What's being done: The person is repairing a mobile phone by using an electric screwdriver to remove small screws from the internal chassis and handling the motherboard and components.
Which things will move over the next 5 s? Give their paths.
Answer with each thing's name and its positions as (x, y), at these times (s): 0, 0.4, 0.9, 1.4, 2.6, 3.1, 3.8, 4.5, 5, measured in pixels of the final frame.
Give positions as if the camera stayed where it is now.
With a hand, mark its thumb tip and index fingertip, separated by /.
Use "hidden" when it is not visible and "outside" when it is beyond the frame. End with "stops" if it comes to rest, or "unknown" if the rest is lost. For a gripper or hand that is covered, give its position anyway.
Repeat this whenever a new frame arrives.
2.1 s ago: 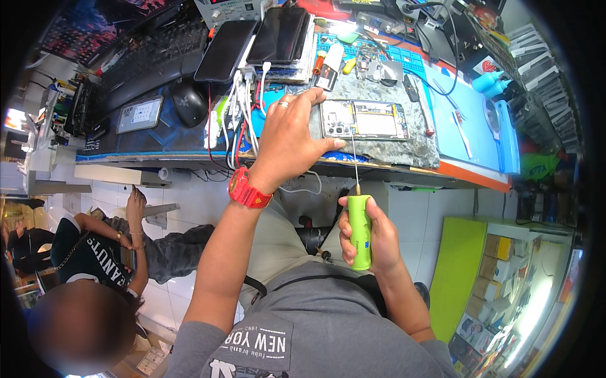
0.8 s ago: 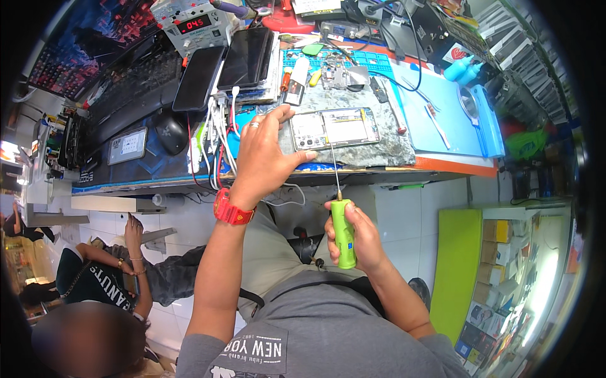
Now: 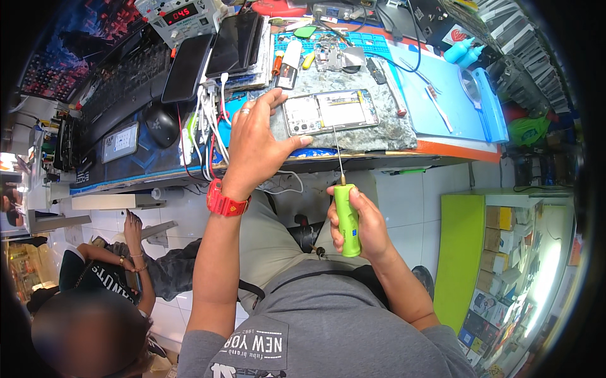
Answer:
green electric screwdriver: (347, 215) (350, 213) (355, 218) (351, 217) (354, 217) (355, 216) (356, 216) (357, 215) (361, 214)

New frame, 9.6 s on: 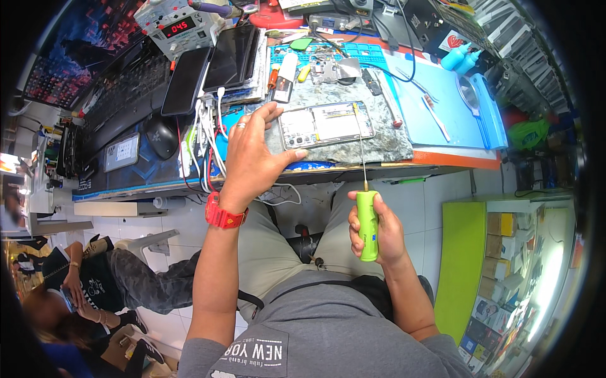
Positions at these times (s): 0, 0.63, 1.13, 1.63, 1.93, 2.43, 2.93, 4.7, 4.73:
green electric screwdriver: (367, 220) (369, 220) (372, 218) (374, 220) (373, 220) (377, 219) (380, 217) stops

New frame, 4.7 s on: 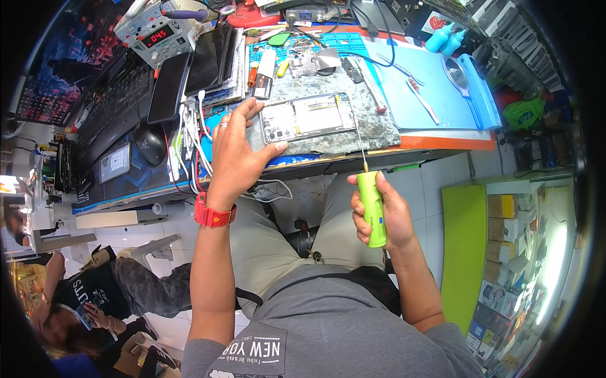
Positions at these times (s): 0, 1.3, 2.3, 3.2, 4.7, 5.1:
green electric screwdriver: (372, 204) (321, 223) (319, 226) (321, 225) (329, 224) (327, 227)
left hand: (280, 146)/(253, 100) (280, 153)/(262, 107) (281, 151)/(269, 118) (283, 152)/(270, 125) stops
right hand: (383, 172)/(349, 181) (316, 203)/(306, 202) (315, 203)/(301, 207) (321, 200)/(302, 205) (328, 199)/(310, 203) (327, 199)/(306, 207)

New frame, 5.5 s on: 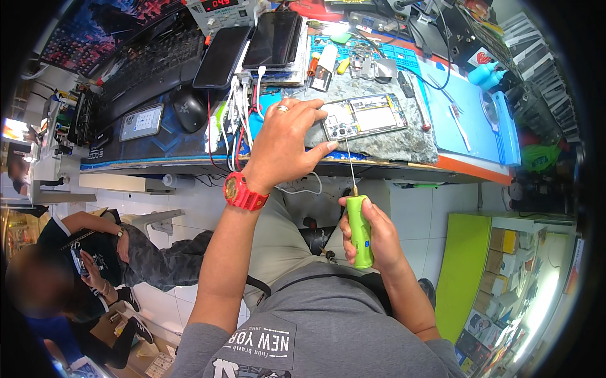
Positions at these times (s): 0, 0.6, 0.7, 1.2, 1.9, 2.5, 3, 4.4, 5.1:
green electric screwdriver: (359, 226) (357, 227) (353, 228) (363, 223) (359, 229) (361, 228) (374, 220) (352, 227) (354, 227)
right hand: (367, 198)/(341, 203) (366, 200)/(340, 204) (360, 201)/(334, 206) (374, 195)/(346, 199) (372, 197)/(338, 205) (375, 195)/(339, 204) (384, 193)/(356, 196) (359, 199)/(335, 205) (362, 199)/(336, 205)

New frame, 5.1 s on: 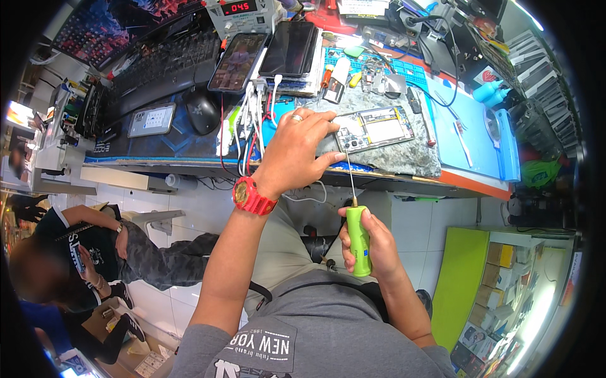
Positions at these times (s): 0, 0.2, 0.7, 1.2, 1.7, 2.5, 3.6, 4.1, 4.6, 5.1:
green electric screwdriver: (358, 236) (359, 236) (362, 237) (359, 238) (362, 236) (363, 236) (387, 201) (392, 194) (393, 183) (372, 153)
opened phone chassis: (373, 129) (374, 129) (374, 129) (373, 129) (374, 129) (374, 128) (376, 132) (373, 135) (371, 137) (344, 127)
left hand: (340, 157)/(335, 130) (341, 157)/(336, 130) (341, 157)/(334, 130) (340, 157)/(335, 130) (339, 158)/(335, 131) (339, 158)/(337, 130) (362, 165)/(343, 115) (356, 165)/(340, 118) (355, 168)/(339, 122) (352, 160)/(312, 127)
right hand: (367, 209)/(341, 214) (370, 207)/(340, 213) (371, 209)/(342, 214) (371, 208)/(340, 216) (373, 204)/(339, 214) (372, 205)/(341, 214) (393, 187)/(385, 176) (397, 181)/(386, 172) (411, 158)/(388, 154) (374, 124)/(362, 130)

